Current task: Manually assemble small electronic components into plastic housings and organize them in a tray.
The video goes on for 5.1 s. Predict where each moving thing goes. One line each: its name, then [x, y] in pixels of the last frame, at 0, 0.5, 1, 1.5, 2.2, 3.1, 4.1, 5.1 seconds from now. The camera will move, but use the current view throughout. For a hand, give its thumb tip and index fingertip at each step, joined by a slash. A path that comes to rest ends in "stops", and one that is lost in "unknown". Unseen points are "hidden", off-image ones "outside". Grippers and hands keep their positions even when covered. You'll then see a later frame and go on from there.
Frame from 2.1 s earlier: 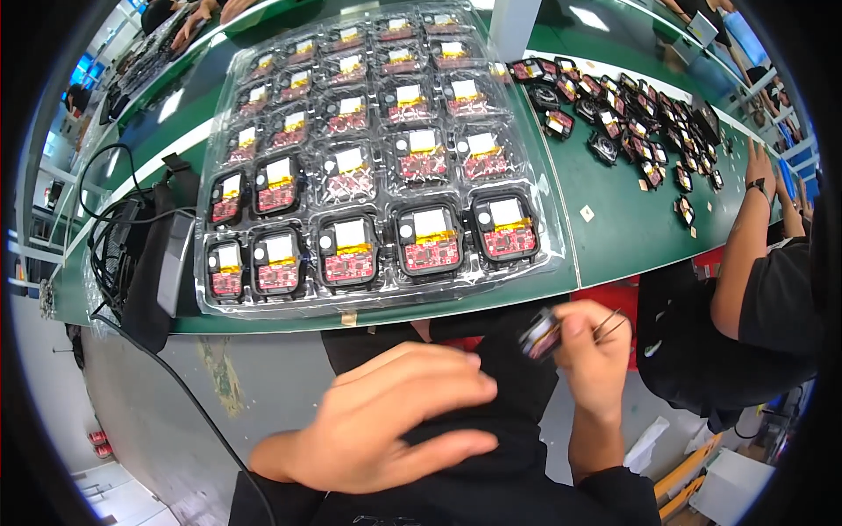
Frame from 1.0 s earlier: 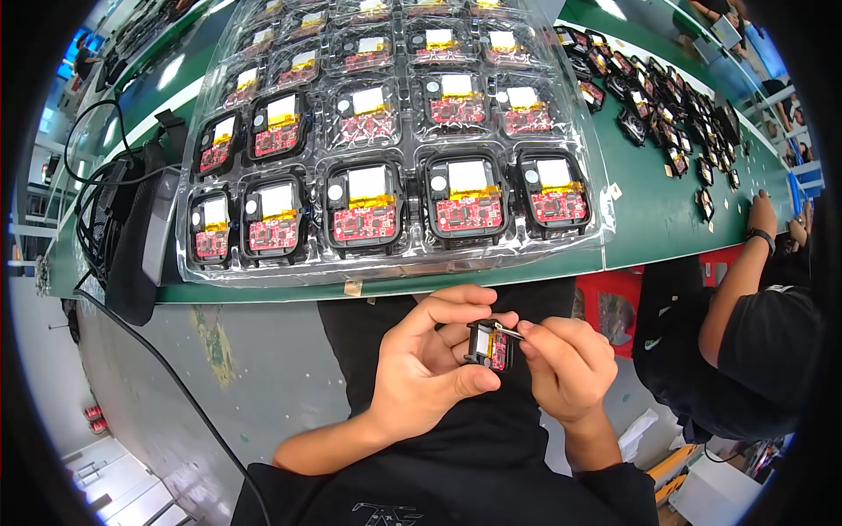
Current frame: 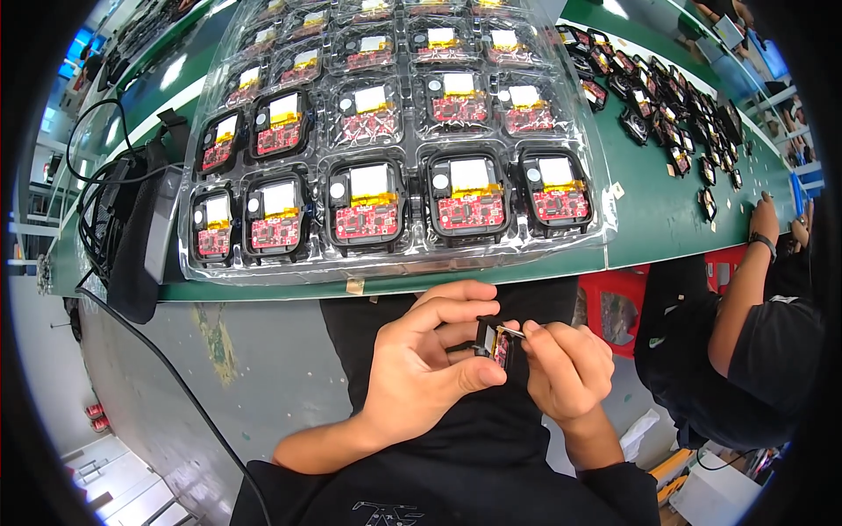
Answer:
black watch housing with red circuit board: [496, 343] [496, 342] [485, 346] [481, 344] [479, 342] [489, 348] [482, 348] [476, 348]
left hand: [503, 378]/[493, 306] [496, 374]/[489, 303] [484, 375]/[483, 307] [481, 373]/[475, 304] [474, 366]/[473, 306] [493, 377]/[481, 311] [491, 383]/[479, 311] [465, 374]/[468, 305]
right hand: [525, 332]/[532, 324] [524, 336]/[528, 329] [514, 341]/[521, 326] [518, 340]/[521, 328] [514, 337]/[518, 327] [518, 339]/[525, 328] [516, 336]/[514, 328] [512, 340]/[516, 332]

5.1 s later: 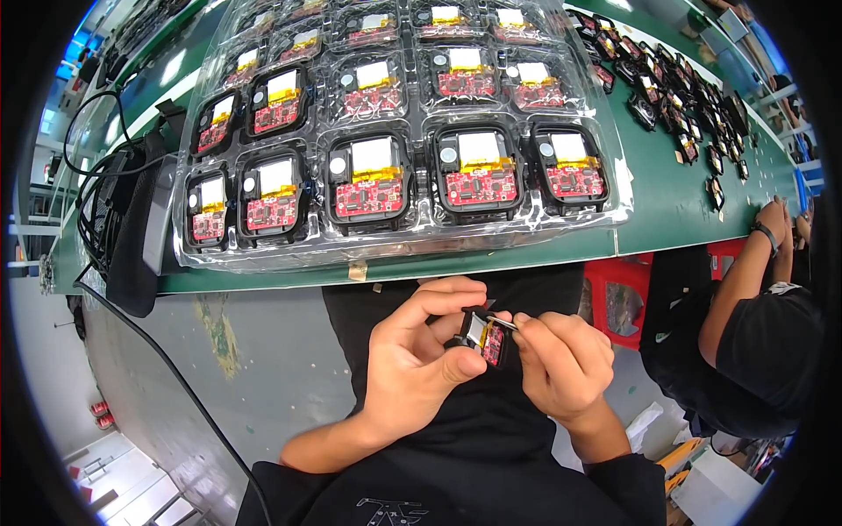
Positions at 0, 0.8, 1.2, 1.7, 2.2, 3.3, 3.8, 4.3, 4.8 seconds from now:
black watch housing with red circuit board: [484, 337] [485, 336] [488, 335] [469, 363] [373, 122] [361, 90] stops
black watch housing with red circuit board: [642, 110] [642, 110] [642, 110] [642, 110] [642, 110] [622, 299] [527, 315] [519, 323] [517, 329]
metal tweezers: [513, 326] [515, 329] [513, 326] [578, 301] [644, 138] [663, 265] [565, 315] [540, 316] [538, 320]
left hand: [473, 363]/[475, 291] [482, 370]/[481, 291] [488, 368]/[483, 293] [457, 413]/[459, 318] [372, 130]/[386, 59] [547, 439]/[564, 355] [521, 368]/[508, 284] [516, 370]/[504, 290] [515, 377]/[505, 296]
right hand: [520, 328]/[525, 320] [517, 331]/[526, 319] [518, 326]/[525, 319] [569, 302]/[582, 282] [632, 141]/[651, 128] [628, 266]/[618, 253] [548, 330]/[567, 298] [539, 318]/[552, 304] [535, 325]/[547, 312]

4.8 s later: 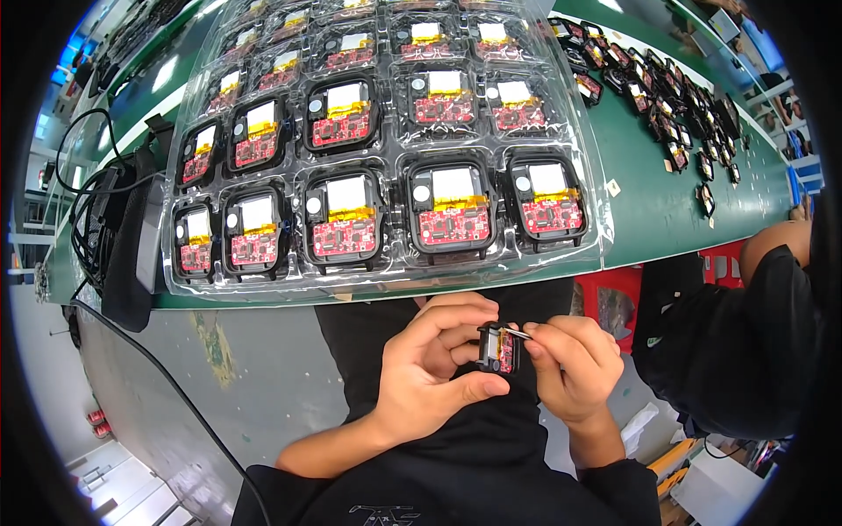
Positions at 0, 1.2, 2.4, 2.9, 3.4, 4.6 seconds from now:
black watch housing with red circuit board: [499, 350] [492, 350] [488, 351] [484, 368] [523, 221] [436, 99]
black watch housing with red circuit board: [676, 155] [676, 155] [676, 155] [676, 155] [674, 158] [617, 296]
metal tweezers: [524, 335] [520, 337] [507, 337] [525, 340] [663, 174] hidden
left hand: [500, 392]/[489, 314] [498, 385]/[479, 315] [491, 392]/[478, 324] [487, 408]/[474, 332] [485, 215]/[530, 149] [509, 205]/[502, 127]
right hand: [520, 340]/[532, 328] [518, 339]/[531, 328] [510, 339]/[521, 330] [526, 341]/[537, 326] [660, 169]/[679, 166] [582, 329]/[636, 287]

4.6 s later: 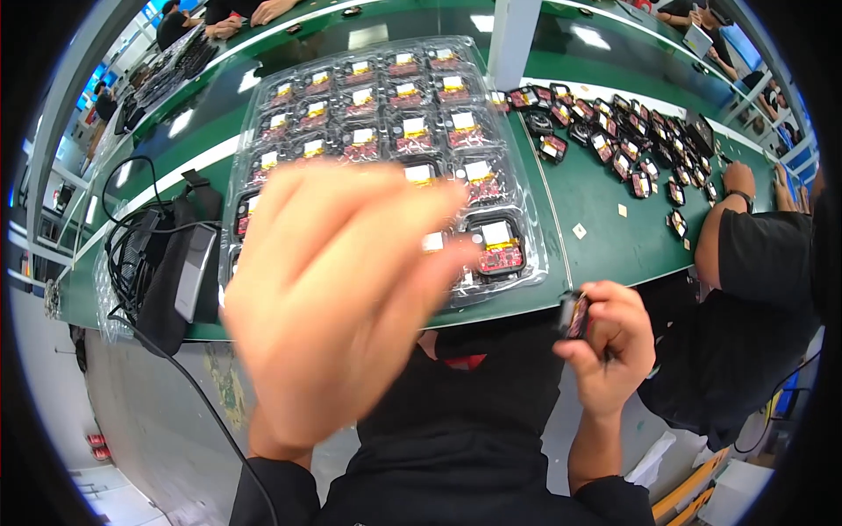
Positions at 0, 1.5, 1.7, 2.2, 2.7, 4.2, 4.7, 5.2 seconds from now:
black watch housing with red circuit board: [574, 316] [446, 365] [446, 364] [446, 364] [447, 365] [455, 374] [448, 378] [475, 163]
metal tweezers: hidden [482, 358] [481, 357] [482, 355] [480, 359] [483, 362] [648, 193] [618, 189]
left hand: [453, 252]/[439, 208] [441, 393]/[448, 326] [442, 389]/[447, 324] [438, 389]/[447, 324] [451, 393]/[447, 328] [456, 407]/[453, 335] [463, 446]/[452, 309] [489, 171]/[502, 143]
right hand: [551, 348]/[595, 307] [488, 364]/[493, 348] [486, 363]/[490, 347] [489, 363]/[492, 346] [487, 364]/[490, 350] [499, 357]/[499, 349] [636, 192]/[659, 175] [611, 191]/[624, 172]

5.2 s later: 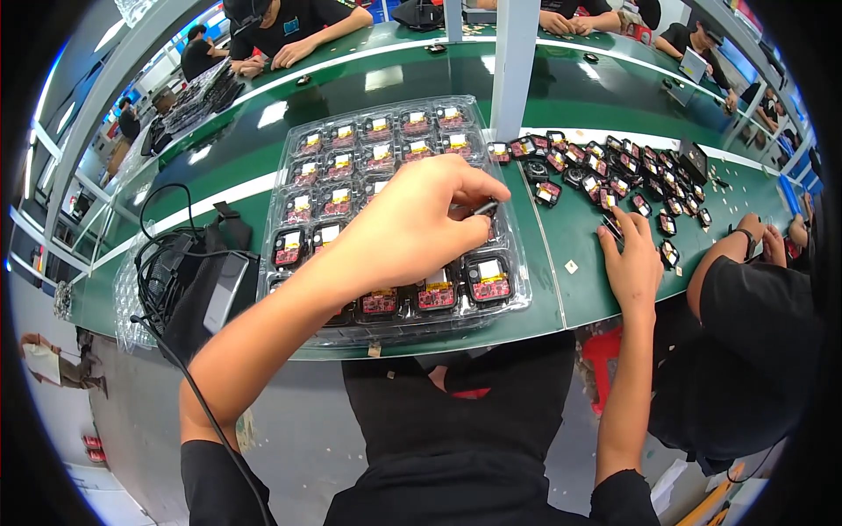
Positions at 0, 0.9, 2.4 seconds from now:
black watch housing with red circuit board: hidden [591, 238] [557, 272]
metal tweezers: [612, 227] hidden [605, 251]
left hand: [488, 218]/[500, 194] [477, 230]/[479, 213] [518, 485]/[536, 474]
right hand: [605, 230]/[618, 211] [580, 244]/[588, 212] [590, 219]/[587, 205]

